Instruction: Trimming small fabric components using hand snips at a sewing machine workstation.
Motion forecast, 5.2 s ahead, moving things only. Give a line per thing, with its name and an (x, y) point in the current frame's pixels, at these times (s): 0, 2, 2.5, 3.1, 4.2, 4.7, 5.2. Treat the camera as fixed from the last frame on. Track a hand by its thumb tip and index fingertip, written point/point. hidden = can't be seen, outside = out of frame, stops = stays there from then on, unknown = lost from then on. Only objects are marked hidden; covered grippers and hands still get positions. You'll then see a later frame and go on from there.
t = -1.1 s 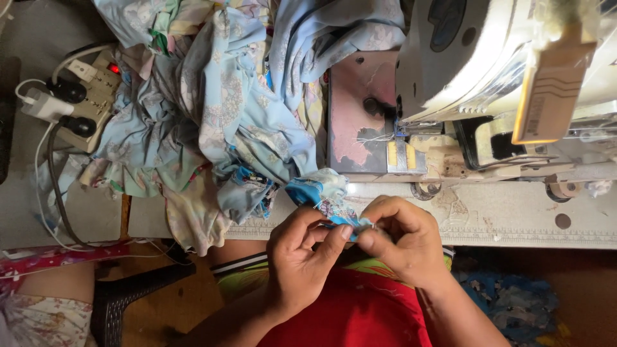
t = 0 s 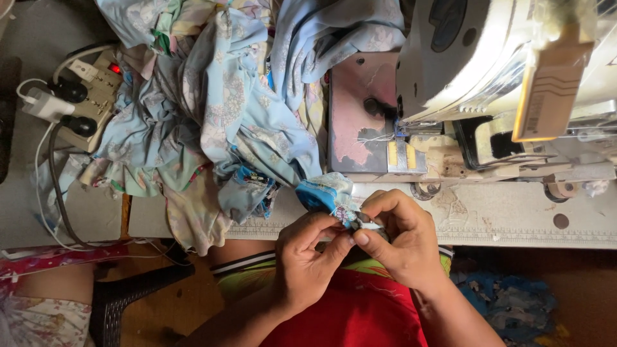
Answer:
light blue printed garment with bright blue trim: (265, 135) hidden hidden (228, 252) (275, 193) (272, 196) (285, 196)
red-handled thread snips: (370, 225) (512, 203) stops
right hand: (359, 233)/(367, 219) (387, 318)/(449, 288) outside (466, 319)/(457, 309) (398, 259)/(388, 256) (406, 258)/(392, 241) (417, 266)/(394, 253)

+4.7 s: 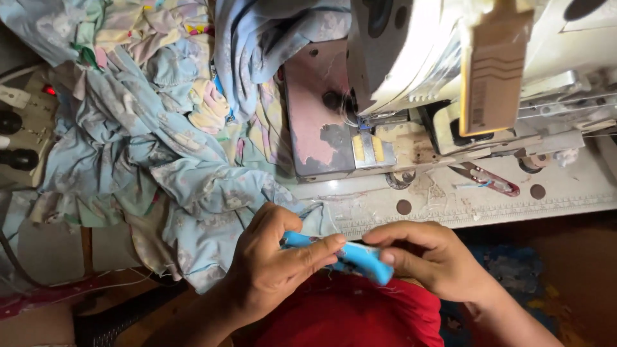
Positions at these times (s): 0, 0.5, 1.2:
light blue printed garment with bright blue trim: (231, 212) (243, 212) (245, 258)
left hand: (335, 254)/(340, 232) (331, 251)/(298, 255) (299, 302)/(302, 295)
right hand: (383, 257)/(367, 241) (391, 268)/(366, 258) (374, 315)/(370, 291)

